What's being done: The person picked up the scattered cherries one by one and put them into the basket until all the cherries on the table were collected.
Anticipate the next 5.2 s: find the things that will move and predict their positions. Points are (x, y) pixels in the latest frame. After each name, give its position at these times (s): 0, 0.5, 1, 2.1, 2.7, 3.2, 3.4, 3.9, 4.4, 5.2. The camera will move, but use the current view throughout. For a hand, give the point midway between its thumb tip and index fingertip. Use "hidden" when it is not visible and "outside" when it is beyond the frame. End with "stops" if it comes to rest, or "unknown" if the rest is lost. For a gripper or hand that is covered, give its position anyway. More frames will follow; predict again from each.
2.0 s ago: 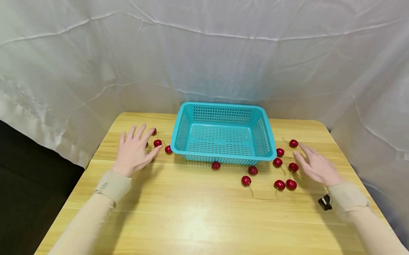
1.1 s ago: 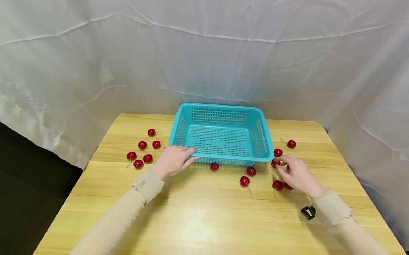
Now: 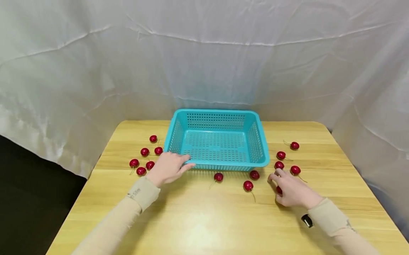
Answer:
red cherry: (279, 190) (276, 187) (275, 183) (272, 139) (257, 132) (248, 135) (247, 137) (241, 153) stops
right hand: (274, 189) (276, 187) (274, 185) (265, 143) (252, 136) (245, 137) (243, 138) (244, 138) (254, 141) (292, 150)

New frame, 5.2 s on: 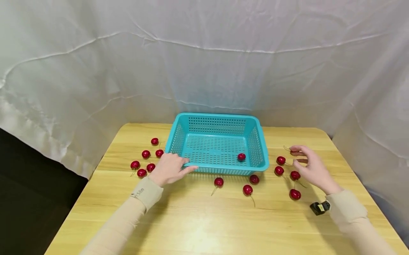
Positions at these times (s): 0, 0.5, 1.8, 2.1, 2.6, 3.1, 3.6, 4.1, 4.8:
red cherry: (295, 175) (295, 175) (298, 171) (298, 170) (295, 162) (282, 151) (266, 140) (250, 131) (242, 135)
right hand: (292, 155) (299, 169) (295, 175) (294, 174) (289, 164) (273, 153) (259, 142) (245, 135) (241, 139)

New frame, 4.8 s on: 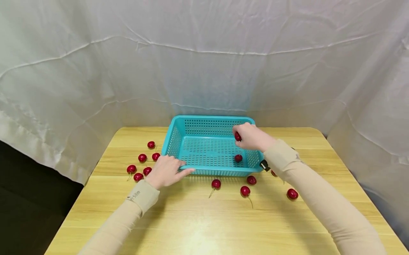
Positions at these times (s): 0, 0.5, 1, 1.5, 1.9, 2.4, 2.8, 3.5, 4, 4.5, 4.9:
red cherry: (238, 136) (233, 154) hidden hidden hidden hidden hidden hidden hidden hidden hidden
red cherry: (292, 194) (292, 194) (292, 194) (292, 194) (292, 194) (292, 194) (292, 194) (292, 194) (291, 193) (288, 187) (288, 186)
right hand: (237, 140) (234, 140) (242, 143) (254, 149) (269, 153) (284, 166) (288, 177) (284, 189) (285, 194) stops

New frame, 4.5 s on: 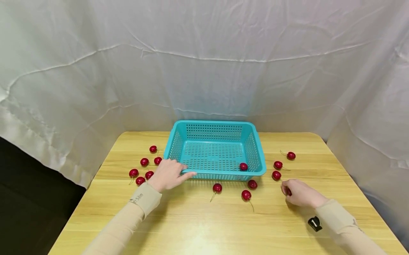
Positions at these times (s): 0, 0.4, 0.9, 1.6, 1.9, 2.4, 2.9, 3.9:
red cherry: (288, 191) (288, 190) (287, 186) (284, 173) (281, 164) (266, 150) (252, 142) (235, 144)
right hand: (289, 196) (287, 195) (283, 191) (275, 177) (270, 167) (254, 152) (241, 146) (231, 147)

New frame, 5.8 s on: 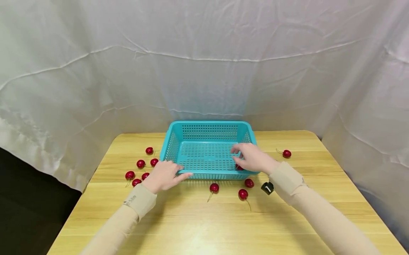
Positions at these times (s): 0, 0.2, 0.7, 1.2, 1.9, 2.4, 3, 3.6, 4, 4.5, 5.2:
left hand: (189, 173) (187, 169) (159, 161) (144, 171) (144, 181) (145, 182) (145, 184) (144, 188) (143, 189) (143, 189) (142, 185)
right hand: (233, 156) (237, 160) (237, 171) stops

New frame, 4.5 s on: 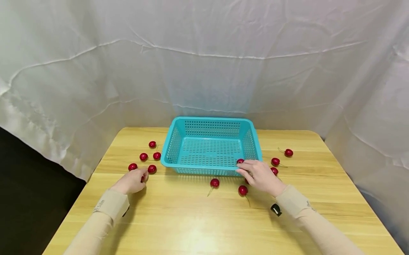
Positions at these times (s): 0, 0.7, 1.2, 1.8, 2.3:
red cherry: (142, 178) (141, 174) (142, 165) (157, 143) (179, 136)
left hand: (145, 182) (145, 178) (146, 169) (162, 147) (184, 138)

